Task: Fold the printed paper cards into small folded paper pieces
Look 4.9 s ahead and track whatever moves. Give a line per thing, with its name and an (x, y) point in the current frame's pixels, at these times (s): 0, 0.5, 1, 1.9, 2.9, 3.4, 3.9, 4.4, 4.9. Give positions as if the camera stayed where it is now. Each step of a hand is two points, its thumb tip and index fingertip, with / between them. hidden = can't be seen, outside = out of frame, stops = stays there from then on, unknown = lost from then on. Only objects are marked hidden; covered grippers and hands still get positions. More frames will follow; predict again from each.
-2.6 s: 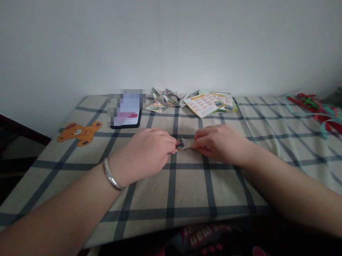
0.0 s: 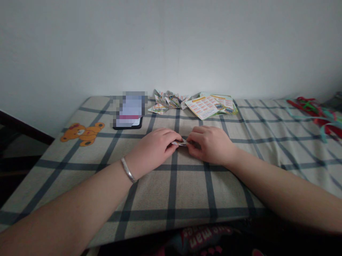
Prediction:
left hand: (176, 144)/(181, 142) (180, 140)/(179, 135) (181, 145)/(185, 133) (181, 142)/(184, 133) (177, 144)/(182, 143) (178, 145)/(181, 145) (178, 145)/(181, 147) (177, 143)/(180, 137) (179, 144)/(179, 138)
right hand: (189, 144)/(189, 143) (187, 145)/(183, 138) (184, 143)/(186, 136) (186, 143)/(186, 135) (189, 140)/(185, 139) (189, 140)/(181, 139) (182, 146)/(185, 140) (182, 149)/(185, 140) (181, 152)/(187, 146)

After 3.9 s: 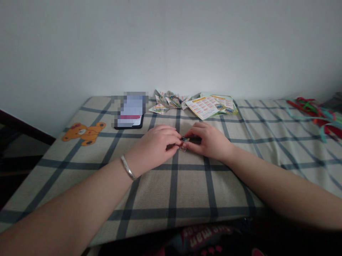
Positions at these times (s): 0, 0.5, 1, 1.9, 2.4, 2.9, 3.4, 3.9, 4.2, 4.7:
left hand: (179, 145)/(182, 147) (178, 143)/(181, 137) (180, 143)/(180, 138) (181, 141)/(181, 135) (184, 144)/(184, 144) (181, 143)/(180, 147) (183, 143)/(182, 144) (181, 143)/(175, 148) stops
right hand: (183, 145)/(186, 140) (183, 149)/(186, 140) (182, 152)/(188, 145) (186, 143)/(187, 143) (185, 145)/(187, 146) (184, 146)/(190, 147) (186, 144)/(193, 145) stops

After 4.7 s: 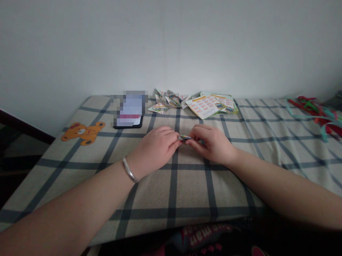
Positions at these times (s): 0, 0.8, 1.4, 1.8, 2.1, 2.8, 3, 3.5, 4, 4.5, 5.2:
right hand: (187, 142)/(192, 144) (186, 144)/(187, 143) (185, 145)/(187, 144) (186, 145)/(187, 145) (185, 145)/(187, 144) (185, 146)/(186, 146) (186, 147)/(187, 148) (188, 148)/(189, 149) (188, 150)/(188, 149) (192, 145)/(189, 145) (196, 142)/(190, 144)

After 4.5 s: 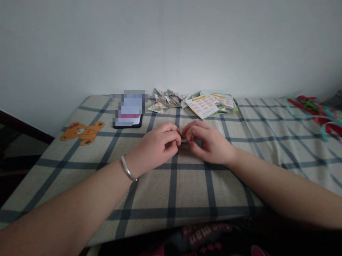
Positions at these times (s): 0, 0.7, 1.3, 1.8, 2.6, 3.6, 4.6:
left hand: (174, 142)/(179, 148) (175, 140)/(179, 144) (172, 138)/(173, 139) (174, 137)/(178, 134) (178, 140)/(185, 139) (178, 145)/(181, 144) (178, 142)/(179, 144)
right hand: (192, 145)/(189, 145) (196, 141)/(190, 144) (195, 139)/(188, 143) (194, 137)/(186, 137) (185, 140)/(185, 139) (188, 140)/(188, 139) (186, 141)/(185, 141)

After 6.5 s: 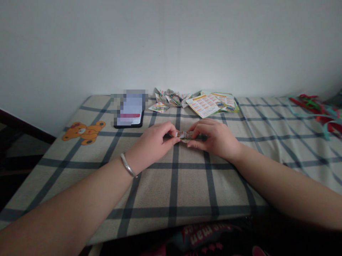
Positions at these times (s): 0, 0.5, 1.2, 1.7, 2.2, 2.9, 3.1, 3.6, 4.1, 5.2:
left hand: (177, 138)/(175, 138) (179, 132)/(174, 134) (180, 134)/(180, 130) (184, 141)/(185, 135) (181, 139)/(179, 132) (181, 142)/(181, 144) (182, 143)/(179, 146) (181, 143)/(177, 144) (172, 134)/(178, 136) (176, 141)/(182, 133)
right hand: (187, 146)/(194, 140) (188, 137)/(197, 137) (186, 136)/(193, 137) (186, 140)/(189, 137) (184, 142)/(187, 139) (183, 146)/(189, 144) (184, 146)/(189, 147) (184, 146)/(192, 146) (188, 140)/(193, 143) (187, 145)/(197, 144)

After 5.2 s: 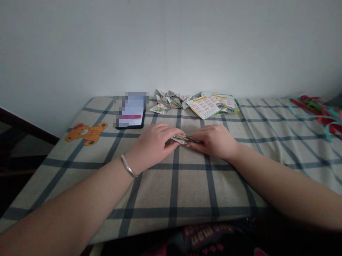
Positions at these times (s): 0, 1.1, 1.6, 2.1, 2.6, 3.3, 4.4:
small folded printed paper piece: (183, 139) (183, 140) (183, 136) (182, 130) (182, 130) (187, 116) (173, 105)
left hand: (176, 142)/(183, 135) (177, 140)/(174, 142) (172, 135)/(176, 136) (165, 132)/(171, 134) (166, 133)/(168, 138) (166, 132)/(166, 134) (171, 139)/(173, 138)
right hand: (187, 146)/(198, 145) (187, 144)/(195, 148) (190, 141)/(194, 142) (194, 134)/(193, 134) (196, 131)/(194, 128) (199, 125)/(199, 125) (192, 112)/(189, 110)

